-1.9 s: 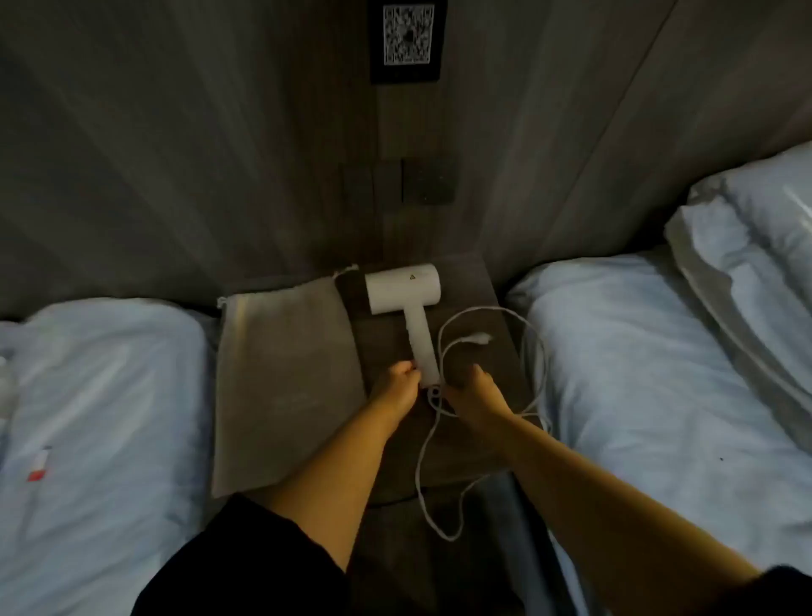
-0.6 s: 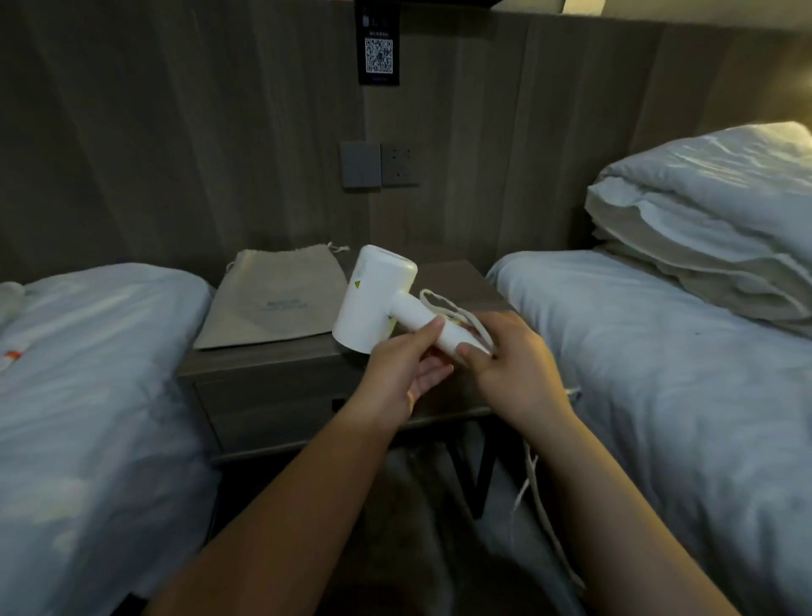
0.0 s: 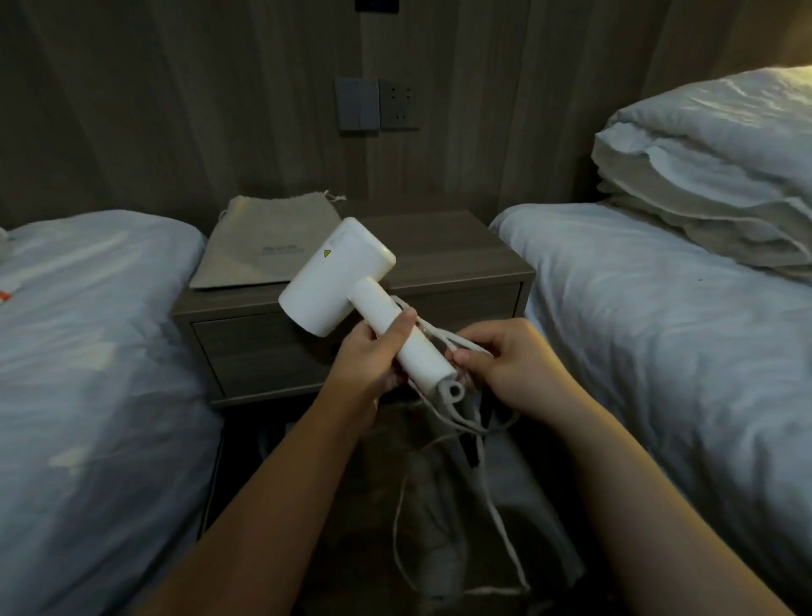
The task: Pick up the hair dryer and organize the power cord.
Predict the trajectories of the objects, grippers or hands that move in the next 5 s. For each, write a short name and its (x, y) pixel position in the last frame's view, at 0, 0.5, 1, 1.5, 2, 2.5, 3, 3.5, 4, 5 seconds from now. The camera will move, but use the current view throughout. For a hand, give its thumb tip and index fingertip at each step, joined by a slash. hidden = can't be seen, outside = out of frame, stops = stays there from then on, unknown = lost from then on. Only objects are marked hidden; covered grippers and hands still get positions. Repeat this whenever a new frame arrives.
white hair dryer with power cord: (348, 283) (343, 300) (364, 254) (339, 225) (354, 249) (351, 271) (369, 265) (437, 298) (446, 304) (388, 292)
left hand: (414, 315)/(410, 315) (404, 363)/(387, 345) (412, 359)/(404, 323) (403, 339)/(394, 299) (401, 354)/(391, 317) (418, 353)/(386, 317) (413, 356)/(387, 310) (431, 398)/(433, 354) (449, 394)/(444, 362) (443, 345)/(444, 332)
right hand: (449, 353)/(442, 363) (503, 311)/(485, 316) (555, 342)/(530, 334) (516, 462)/(492, 478) (451, 405)/(442, 401) (480, 387)/(485, 331) (496, 356)/(501, 366) (552, 358)/(545, 374) (467, 378)/(454, 375) (444, 414)/(445, 392)

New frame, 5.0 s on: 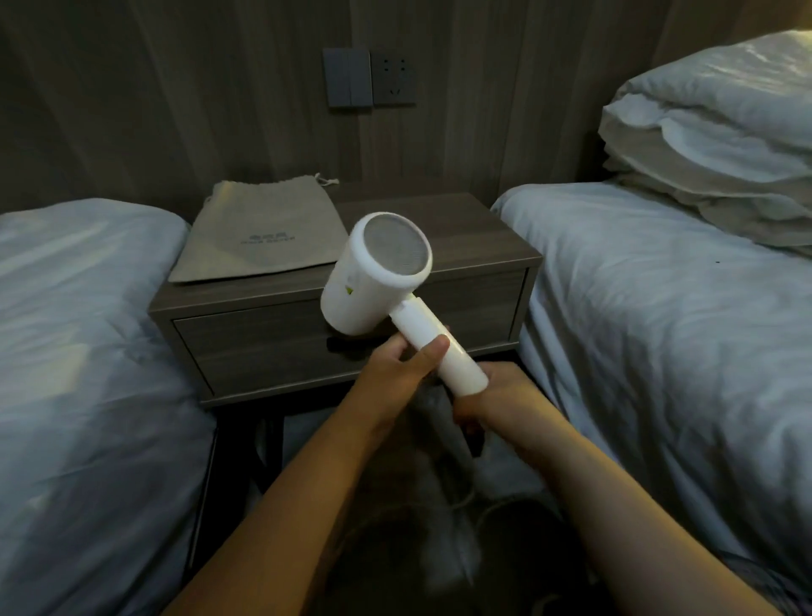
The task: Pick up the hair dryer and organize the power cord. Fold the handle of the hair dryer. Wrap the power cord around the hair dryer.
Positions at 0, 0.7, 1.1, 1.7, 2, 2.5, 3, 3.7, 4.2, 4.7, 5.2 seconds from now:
white hair dryer with power cord: (383, 283) (402, 369) (409, 375) (406, 354) (424, 357) (468, 397) (452, 418) (442, 346) (435, 317) (430, 325) (463, 378)
left hand: (443, 340)/(445, 326) (404, 372)/(394, 309) (424, 358)/(404, 312) (407, 323)/(375, 305) (424, 326)/(384, 312) (443, 425)/(441, 334) (433, 445)/(451, 377) (411, 353)/(421, 352) (435, 329)/(422, 316) (439, 344)/(405, 313) (470, 410)/(456, 353)
right hand: (446, 413)/(447, 389) (525, 442)/(514, 433) (456, 389)/(480, 408) (463, 339)/(473, 378) (476, 325)/(472, 374) (476, 370)/(498, 374) (489, 343)/(502, 367) (532, 311)/(508, 321) (472, 359)/(475, 359) (497, 410)/(457, 400) (474, 383)/(524, 375)

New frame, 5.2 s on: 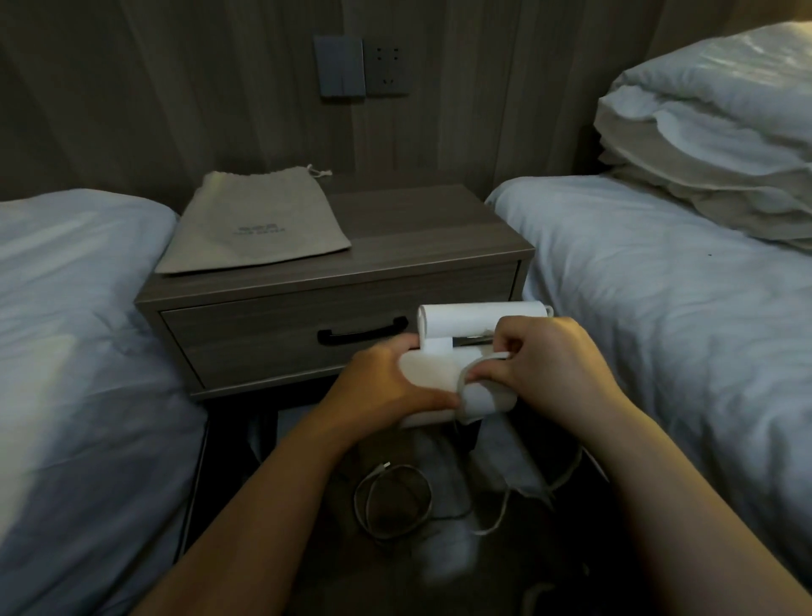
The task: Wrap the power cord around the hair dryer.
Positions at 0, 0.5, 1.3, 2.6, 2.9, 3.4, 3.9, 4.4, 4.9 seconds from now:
white hair dryer with power cord: (452, 370) (455, 396) (456, 392) (396, 297) (411, 307) (429, 351) (430, 383) (439, 415) (444, 425)
left hand: (458, 402)/(445, 345) (456, 426)/(454, 358) (428, 415)/(444, 365) (409, 322)/(366, 287) (425, 344)/(372, 287) (434, 388)/(417, 321) (419, 415)/(424, 350) (424, 441)/(447, 379) (428, 445)/(449, 389)
right hand: (463, 374)/(512, 366) (490, 367)/(476, 366) (500, 346)/(491, 329) (456, 390)/(438, 401) (470, 410)/(448, 416) (475, 373)/(461, 379) (494, 372)/(484, 375) (494, 350)/(527, 352) (483, 357)/(486, 399)

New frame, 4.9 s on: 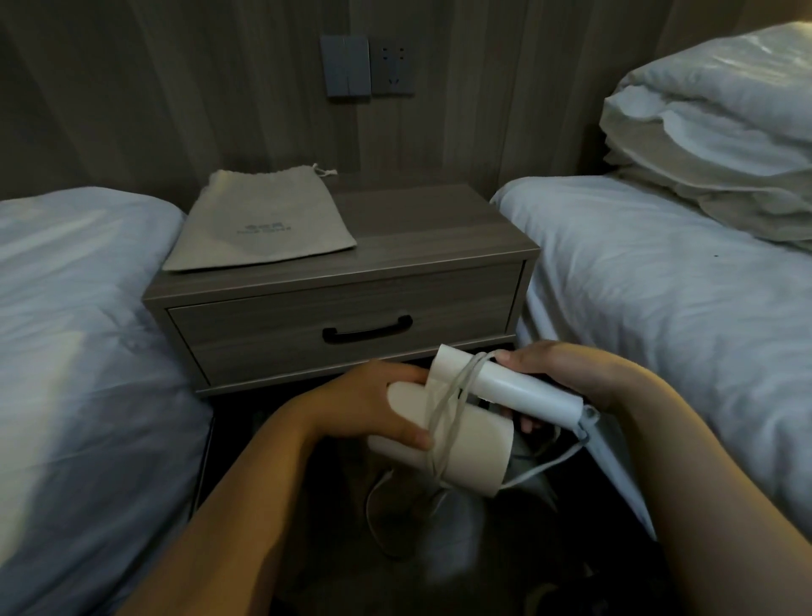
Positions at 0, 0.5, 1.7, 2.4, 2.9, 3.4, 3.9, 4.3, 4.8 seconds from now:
white hair dryer with power cord: (449, 423) (444, 419) (453, 375) (441, 328) (469, 341) (459, 344) (458, 334) (444, 341) (426, 329)
left hand: (433, 442)/(454, 387) (447, 396)/(453, 380) (441, 375)/(445, 334) (430, 322)/(392, 303) (400, 304)/(393, 264) (406, 317)/(404, 304) (448, 320)/(419, 308) (433, 315)/(429, 320) (410, 303)/(417, 319)
right hand: (488, 356)/(490, 398) (480, 347)/(486, 383) (472, 346)/(477, 354) (469, 340)/(446, 335) (498, 324)/(478, 332) (496, 320)/(464, 333) (484, 323)/(472, 341) (460, 343)/(450, 340) (475, 314)/(466, 370)

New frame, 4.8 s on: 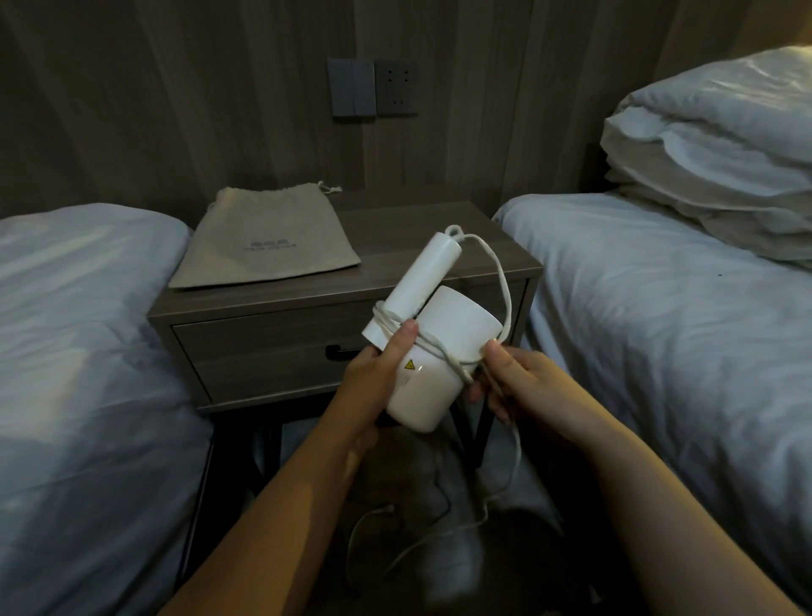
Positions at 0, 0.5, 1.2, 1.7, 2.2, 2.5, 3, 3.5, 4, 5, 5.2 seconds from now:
white hair dryer with power cord: (430, 349) (416, 339) (434, 396) (439, 437) (433, 472) (436, 474) (444, 381) (429, 354) (436, 358) (435, 356) (420, 349)
left hand: (415, 323)/(421, 338) (429, 341)/(371, 306) (447, 415)/(417, 331) (462, 447)/(446, 373) (443, 482)/(457, 420) (439, 470)/(460, 410) (430, 369)/(434, 344) (415, 327)/(402, 320) (430, 346)/(417, 333) (415, 328)/(415, 335) (400, 320)/(403, 330)
right hand: (480, 335)/(470, 391) (458, 397)/(459, 422) (470, 395)/(454, 380) (490, 403)/(487, 407) (469, 410)/(513, 405) (486, 377)/(475, 387) (478, 363)/(471, 346) (471, 371)/(464, 367) (454, 364)/(446, 361) (496, 352)/(491, 381) (478, 344)/(470, 378)

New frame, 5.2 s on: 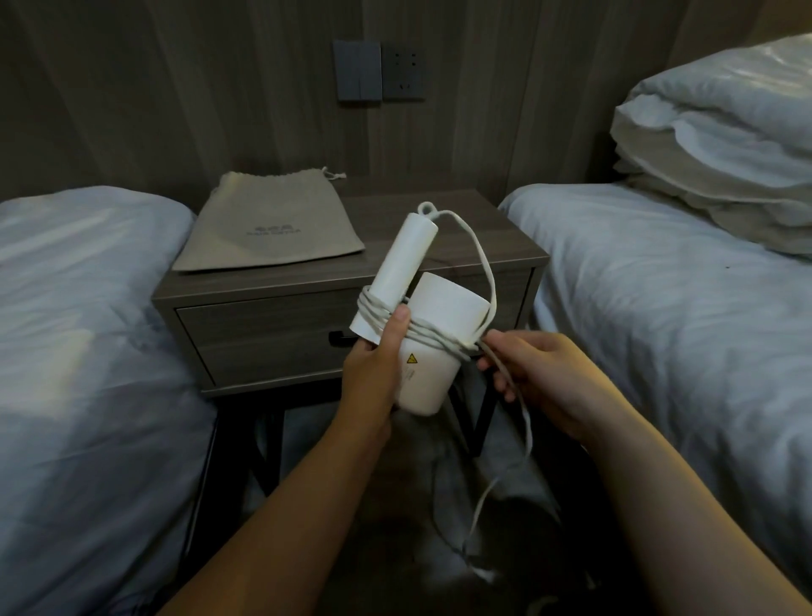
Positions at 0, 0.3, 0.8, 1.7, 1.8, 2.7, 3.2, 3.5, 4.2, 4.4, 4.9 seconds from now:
white hair dryer with power cord: (424, 335) (420, 341) (415, 330) (418, 345) (424, 355) (452, 419) (434, 424) (443, 441) (434, 352) (413, 342) (424, 349)
left hand: (404, 305)/(406, 316) (397, 310)/(402, 324) (433, 328)/(382, 299) (437, 363)/(378, 294) (439, 372)/(386, 303) (476, 416)/(453, 371) (454, 428)/(437, 366) (458, 441)/(462, 379) (407, 323)/(423, 330) (396, 313)/(406, 325) (410, 324)/(404, 321)
right hand: (482, 331)/(473, 365) (468, 342)/(472, 368) (467, 383)/(466, 407) (491, 475)/(474, 459) (503, 472)/(481, 460) (462, 370)/(500, 366) (508, 362)/(527, 364) (500, 363)/(525, 368) (489, 352)/(474, 345) (492, 343)/(482, 349) (458, 352)/(464, 377)

